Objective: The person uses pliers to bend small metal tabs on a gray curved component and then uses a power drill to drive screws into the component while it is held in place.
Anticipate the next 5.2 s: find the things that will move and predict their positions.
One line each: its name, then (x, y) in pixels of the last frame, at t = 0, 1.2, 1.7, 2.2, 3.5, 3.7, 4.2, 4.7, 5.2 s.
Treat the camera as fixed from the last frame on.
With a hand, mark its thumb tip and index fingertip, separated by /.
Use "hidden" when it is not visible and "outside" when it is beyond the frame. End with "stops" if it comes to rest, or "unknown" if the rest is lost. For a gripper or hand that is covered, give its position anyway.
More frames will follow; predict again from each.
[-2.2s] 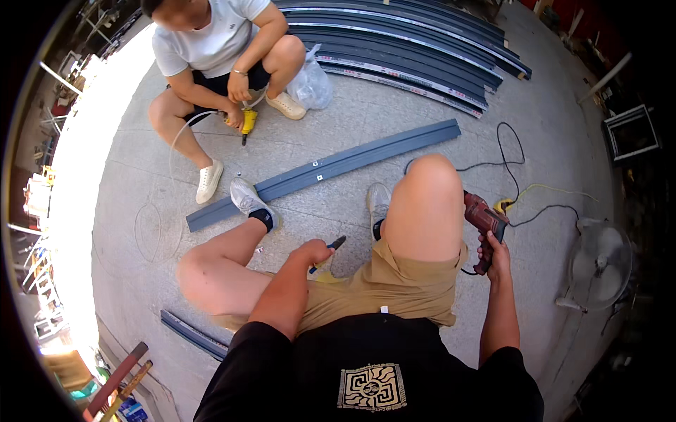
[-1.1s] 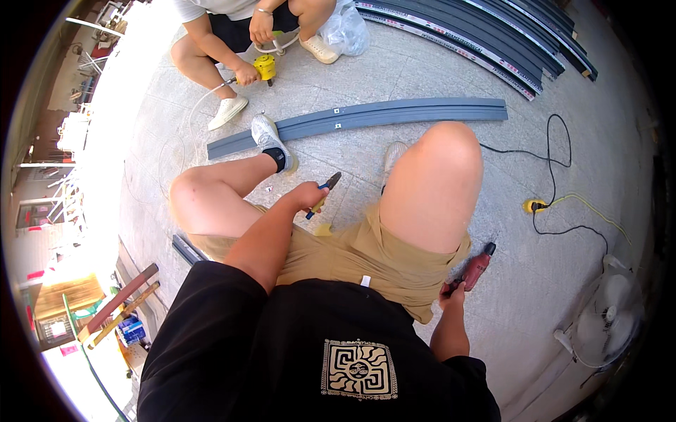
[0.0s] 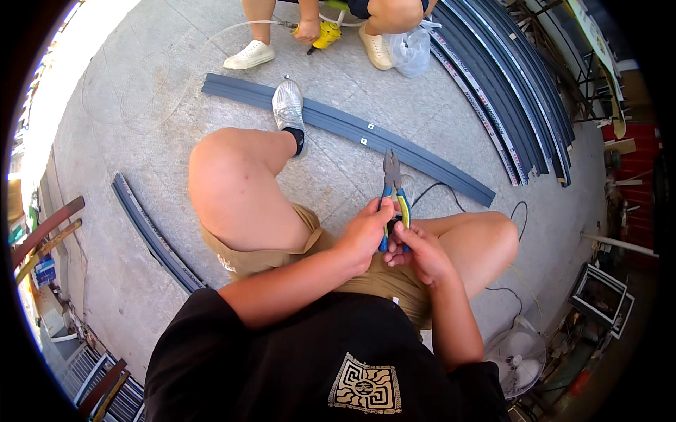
blue and yellow pliers: (393, 193) (382, 165) (382, 156) (384, 157) (376, 209) (376, 207) (431, 147) (434, 171) (443, 184)
long gray metal profile: (367, 134) (367, 134) (367, 134) (367, 134) (367, 134) (367, 134) (367, 134) (367, 134) (355, 142)
left hand: (387, 198)/(398, 207) (340, 224)/(339, 215) (341, 225)/(339, 216) (342, 226)/(341, 218) (349, 231)/(339, 227) (347, 224)/(336, 218) (324, 209)/(321, 196) (341, 137)/(336, 129) (337, 129)/(341, 113)
right hand: (399, 218)/(390, 231) (383, 168)/(381, 175) (385, 157)/(386, 162) (387, 158)/(388, 163) (367, 215)/(370, 218) (371, 214)/(378, 217) (441, 164)/(445, 157) (448, 190)/(448, 185) (466, 201)/(463, 199)

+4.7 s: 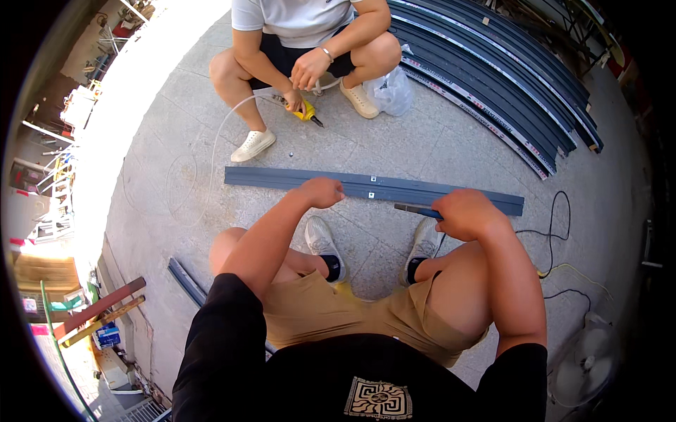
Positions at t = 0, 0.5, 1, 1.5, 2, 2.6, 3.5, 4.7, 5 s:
blue and yellow pliers: (425, 212) (428, 226) (428, 217) (429, 224) (429, 223) (429, 223) (428, 226) (417, 207) (424, 209)
long gray metal profile: (372, 188) (371, 198) (367, 205) (362, 191) (365, 197) (365, 208) (391, 188) stops
left hand: (344, 202)/(341, 195) (350, 191)/(351, 174) (344, 208)/(348, 194) (333, 194)/(337, 180) (345, 210)/(343, 188) (348, 217)/(348, 189) (360, 205)/(360, 199) (247, 201)/(249, 188) (266, 201)/(270, 188)
right hand: (443, 228)/(444, 221) (455, 236)/(453, 234) (459, 226)/(458, 226) (458, 232)/(456, 234) (458, 234)/(457, 232) (454, 232)/(455, 232) (444, 240)/(454, 234) (434, 224)/(438, 211) (438, 224)/(441, 212)

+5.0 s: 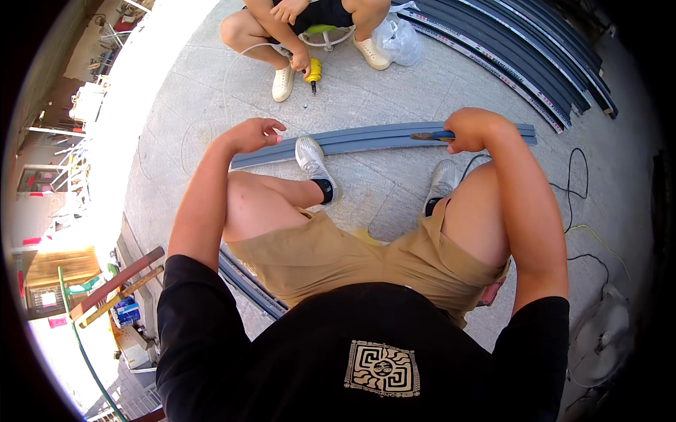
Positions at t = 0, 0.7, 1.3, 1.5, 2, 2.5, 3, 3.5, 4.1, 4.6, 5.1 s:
blue and yellow pliers: (437, 136) (513, 142) (468, 255) (468, 251) (473, 259) (474, 259) (507, 222) (507, 106) (389, 94) (391, 95) (397, 94)
small silver L-shaped metal tab: hidden hidden hidden hidden hidden hidden (508, 193) (471, 39) (346, 37) (316, 56) (333, 65)
left hand: (278, 136)/(282, 126) (287, 127)/(294, 119) (296, 123)/(297, 117) (298, 122)/(300, 116) (300, 122)/(302, 116) (297, 124)/(300, 119) (334, 108)/(342, 98) (432, 57)/(429, 25) (343, 37)/(341, 33) (311, 58)/(308, 53) (321, 60)/(318, 54)
right hand: (453, 150)/(455, 140) (506, 154)/(511, 160) (458, 259)/(458, 266) (458, 255)/(457, 265) (476, 257)/(465, 256) (479, 255)/(470, 255) (509, 229)/(502, 237) (529, 132)/(518, 162) (415, 123)/(394, 149) (393, 120)/(386, 100) (404, 110)/(401, 91)

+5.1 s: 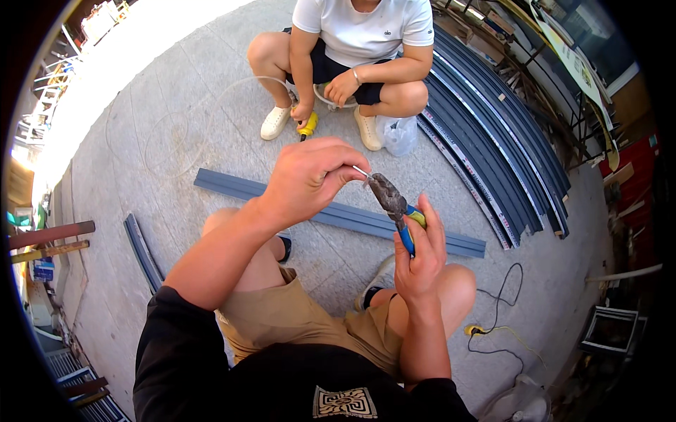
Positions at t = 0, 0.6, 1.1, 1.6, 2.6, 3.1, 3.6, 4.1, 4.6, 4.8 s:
blue and yellow pliers: (400, 216) (393, 232) (391, 228) (392, 226) (387, 220) (389, 223) (398, 234) (425, 253) (344, 267) (339, 281)
small silver L-shaped metal tab: (362, 172) (365, 189) (363, 183) (362, 185) (349, 168) (350, 176) (367, 192) (349, 193) (317, 189) (325, 204)
left hand: (359, 169)/(361, 163) (361, 183)/(363, 178) (358, 181)/(356, 177) (359, 184)/(357, 179) (350, 172)/(351, 163) (353, 178)/(353, 174) (369, 196)/(371, 184) (353, 195)/(345, 183) (324, 190)/(317, 181) (329, 203)/(322, 192)
right hand: (400, 232)/(406, 216) (373, 252)/(378, 243) (371, 245)/(376, 232) (375, 241)/(384, 230) (374, 242)/(371, 239) (375, 245)/(372, 242) (386, 254)/(381, 252) (415, 282)/(415, 273) (359, 282)/(362, 271) (365, 298)/(360, 291)

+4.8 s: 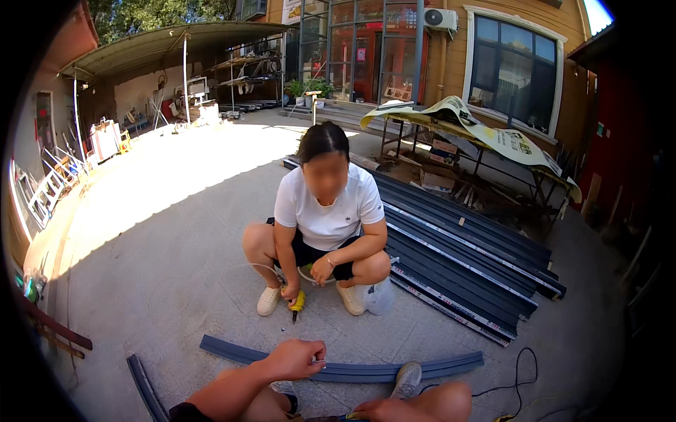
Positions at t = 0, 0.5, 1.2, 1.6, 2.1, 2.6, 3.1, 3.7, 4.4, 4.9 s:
blue and yellow pliers: (343, 418) (344, 411) outside outside outside (379, 421) (383, 421) (362, 403) (336, 357) (304, 357)
small silver L-shaped metal tab: (320, 364) (324, 359) (330, 352) (332, 363) (340, 370) (339, 370) stops
left hand: (323, 362)/(317, 356) (317, 362)/(308, 357) (323, 354)/(322, 348) (331, 361)/(329, 356) (340, 369)/(336, 366) (339, 370)/(339, 365) (338, 370)/(338, 366) (318, 365)/(321, 359) (335, 343)/(349, 347) (304, 344)/(316, 350)
right hand: outside/(363, 421) (363, 420)/(363, 417) outside outside outside outside outside (387, 411)/(386, 410) (356, 399)/(368, 357) outside

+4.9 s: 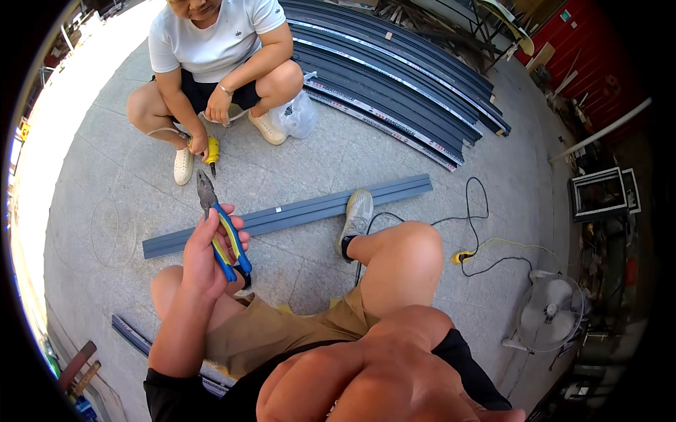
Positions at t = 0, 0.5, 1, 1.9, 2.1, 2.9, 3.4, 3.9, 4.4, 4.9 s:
blue and yellow pliers: (218, 222) (214, 233) (207, 210) (252, 218) (253, 223) (253, 233) (256, 225) (249, 219) (255, 218) (257, 217)
left hand: (211, 205)/(229, 206) (205, 216)/(224, 217) (214, 217)/(226, 200) (254, 232)/(249, 229) (250, 234)/(249, 228) (249, 241)/(242, 243) (252, 227)/(259, 235) (248, 233)/(250, 222) (251, 230)/(256, 218) (251, 229)/(257, 217)

